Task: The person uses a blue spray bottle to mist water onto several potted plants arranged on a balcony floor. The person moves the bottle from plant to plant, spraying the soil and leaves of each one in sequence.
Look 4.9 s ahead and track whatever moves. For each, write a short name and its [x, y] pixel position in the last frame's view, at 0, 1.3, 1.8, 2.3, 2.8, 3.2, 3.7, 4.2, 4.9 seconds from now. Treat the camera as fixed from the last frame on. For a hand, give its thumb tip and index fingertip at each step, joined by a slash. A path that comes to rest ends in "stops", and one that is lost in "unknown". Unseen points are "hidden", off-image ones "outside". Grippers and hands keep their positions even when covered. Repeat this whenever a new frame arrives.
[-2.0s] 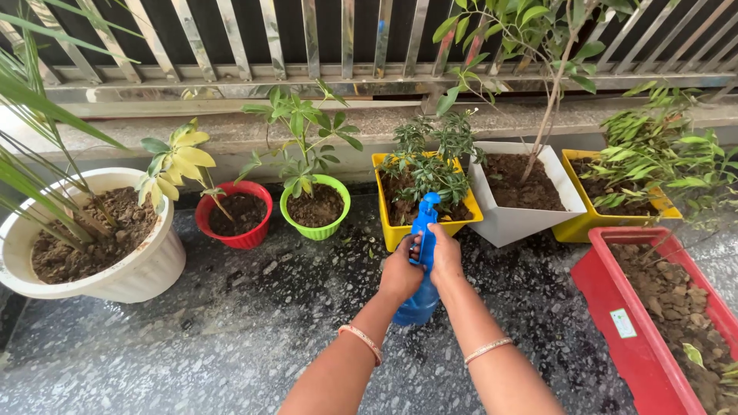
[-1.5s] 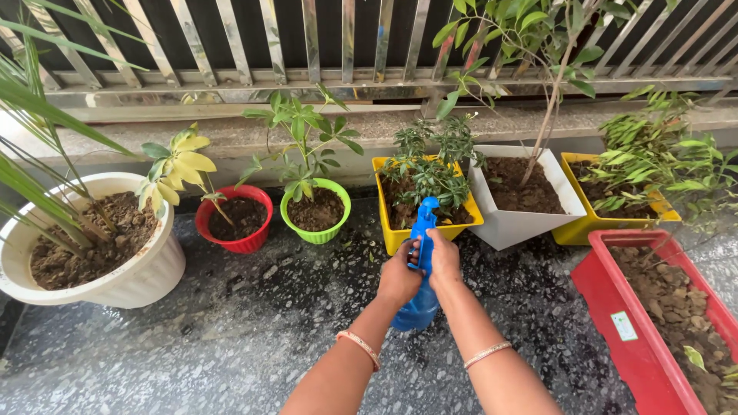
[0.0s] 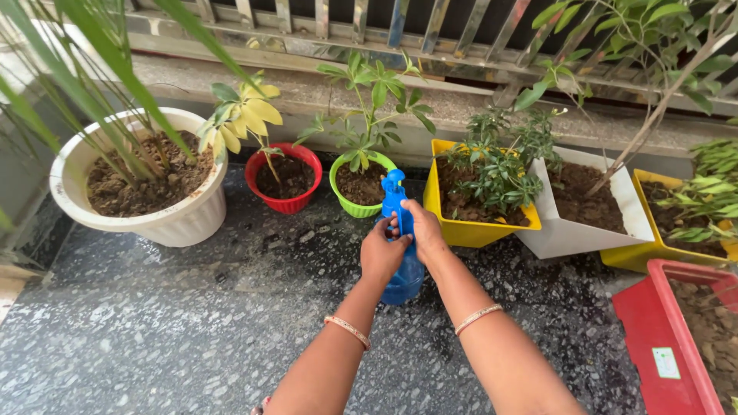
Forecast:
blue spray bottle: [399, 242] [556, 271] [560, 261] [591, 260] [632, 268] [633, 272] [643, 318] [647, 333] [639, 326]
left hand: [411, 239]/[395, 220] [562, 275]/[562, 242] [561, 263]/[560, 238] [586, 263]/[588, 242] [610, 287]/[629, 269] [610, 291]/[624, 268] [594, 345]/[630, 324] [613, 372]/[636, 338] [605, 364]/[625, 331]
right hand: [404, 202]/[396, 214] [597, 222]/[566, 236] [587, 224]/[567, 232] [637, 223]/[611, 231] [674, 241]/[653, 241] [669, 239]/[648, 242] [686, 297]/[656, 296] [680, 324]/[658, 318] [677, 313]/[654, 307]

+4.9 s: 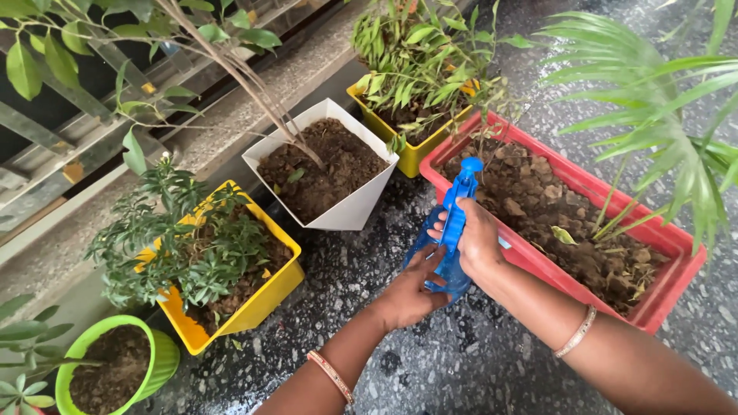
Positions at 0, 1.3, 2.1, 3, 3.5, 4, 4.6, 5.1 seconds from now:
blue spray bottle: [449, 235] [360, 244] [322, 300] [242, 371] [196, 390] [168, 396] [153, 405] outside
left hand: [448, 301]/[445, 248] [381, 253]/[346, 216] [315, 279]/[303, 281] [197, 351]/[229, 347] [122, 381]/[160, 377] [113, 373]/[157, 372] [127, 376]/[154, 370] [87, 394]/[125, 388]
right hand: [462, 198]/[449, 204] [356, 204]/[352, 218] [309, 258]/[310, 273] [210, 322]/[221, 345] [168, 345]/[180, 353] [155, 399]/[150, 386] [185, 412]/[157, 365] outside/[126, 395]

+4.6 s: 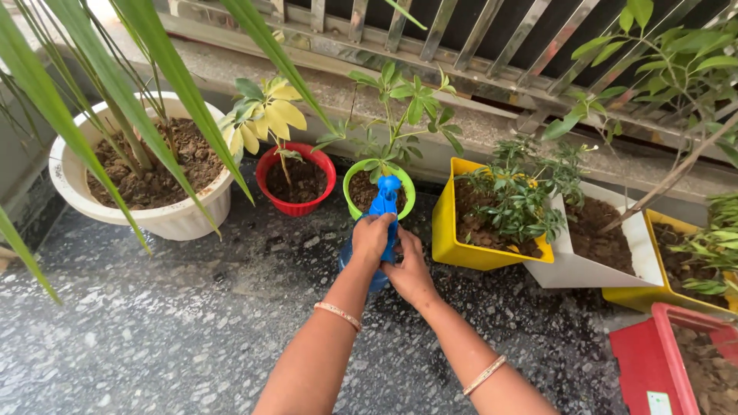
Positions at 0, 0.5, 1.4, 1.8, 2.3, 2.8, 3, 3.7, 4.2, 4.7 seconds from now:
blue spray bottle: [374, 240] [356, 242] [320, 240] [323, 238] [325, 240] [319, 238] [327, 233] [229, 228] [219, 226] [215, 229]
left hand: [392, 214]/[390, 224] [365, 198]/[367, 215] [329, 192]/[330, 210] [327, 187]/[332, 207] [328, 193]/[333, 204] [330, 190]/[332, 201] [327, 180]/[335, 198] [217, 156]/[239, 177] [208, 156]/[231, 179] [209, 161]/[227, 173]
right hand: [380, 263]/[395, 224] [362, 271]/[377, 221] [327, 272]/[340, 216] [327, 274]/[340, 217] [328, 276]/[340, 219] [332, 272]/[341, 219] [328, 267]/[337, 214] [231, 276]/[231, 219] [212, 280]/[220, 218] [200, 277]/[215, 210]

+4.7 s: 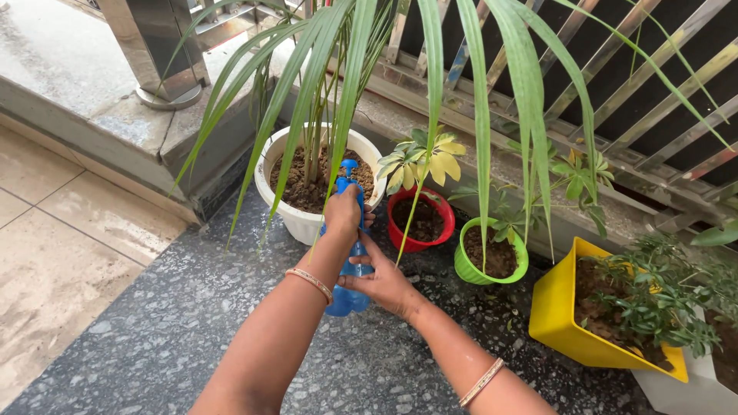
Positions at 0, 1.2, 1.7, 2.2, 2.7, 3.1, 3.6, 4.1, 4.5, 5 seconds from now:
blue spray bottle: [348, 243] [347, 245] [347, 247] [413, 266] [416, 271] [427, 280] [464, 305] [485, 328] [513, 355] [568, 376]
left hand: [356, 184]/[364, 197] [353, 181]/[361, 200] [354, 188]/[362, 202] [424, 216]/[428, 228] [431, 217]/[433, 235] [447, 231]/[444, 248] [479, 254]/[479, 270] [506, 272]/[503, 292] [540, 299]/[536, 316] [602, 324]/[592, 343]
right hand: [337, 282]/[355, 227] [336, 288]/[356, 226] [339, 293]/[358, 233] [396, 288]/[410, 253] [402, 299]/[415, 261] [410, 305]/[424, 270] [446, 319]/[458, 290] [470, 335]/[474, 314] [499, 357]/[503, 336] [552, 380]/[555, 356]

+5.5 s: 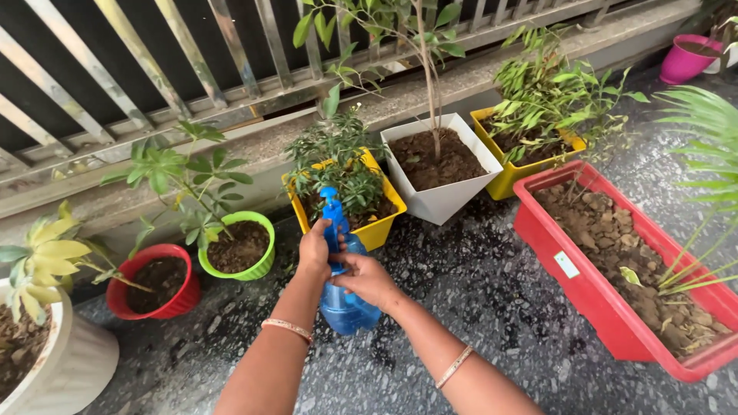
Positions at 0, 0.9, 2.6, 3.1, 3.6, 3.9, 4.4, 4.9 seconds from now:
blue spray bottle: [344, 266] [360, 266] [419, 217] [419, 214] [409, 216] [413, 211] [425, 214] [429, 215]
left hand: [328, 221]/[338, 229] [347, 214]/[356, 228] [408, 168]/[416, 187] [410, 167]/[418, 185] [401, 164]/[410, 182] [407, 166]/[414, 179] [416, 172]/[423, 188] [430, 188]/[434, 199]
right hand: [331, 280]/[327, 260] [353, 276]/[346, 258] unknown

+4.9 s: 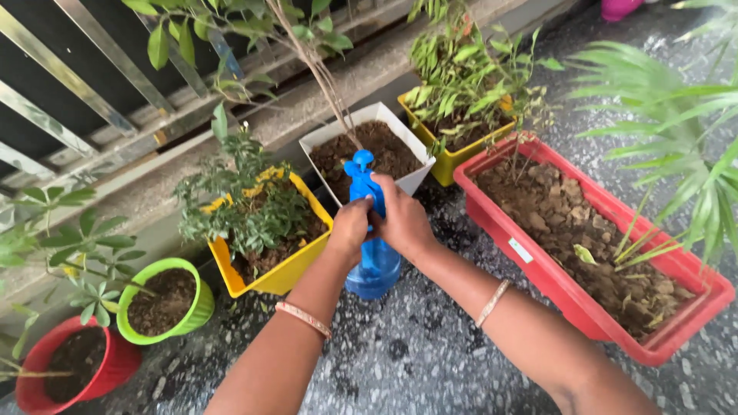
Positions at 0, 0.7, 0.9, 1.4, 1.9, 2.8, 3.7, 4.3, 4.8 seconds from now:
blue spray bottle: [370, 231] [425, 245] [463, 254] [512, 263] [515, 247] [521, 258] [522, 257] [455, 254] [389, 236]
left hand: [369, 197]/[376, 209] [415, 210]/[420, 214] [455, 222]/[457, 224] [503, 236]/[506, 234] [526, 262]/[509, 242] [541, 288]/[521, 253] [542, 289]/[525, 250] [481, 261]/[468, 249] [417, 245]/[410, 239]
right hand: [370, 212]/[376, 175] [423, 214]/[422, 178] [461, 226]/[459, 185] [507, 230]/[514, 193] [512, 205]/[532, 182] [520, 214]/[537, 198] [517, 210]/[533, 198] [450, 209]/[466, 181] [391, 203]/[406, 185]

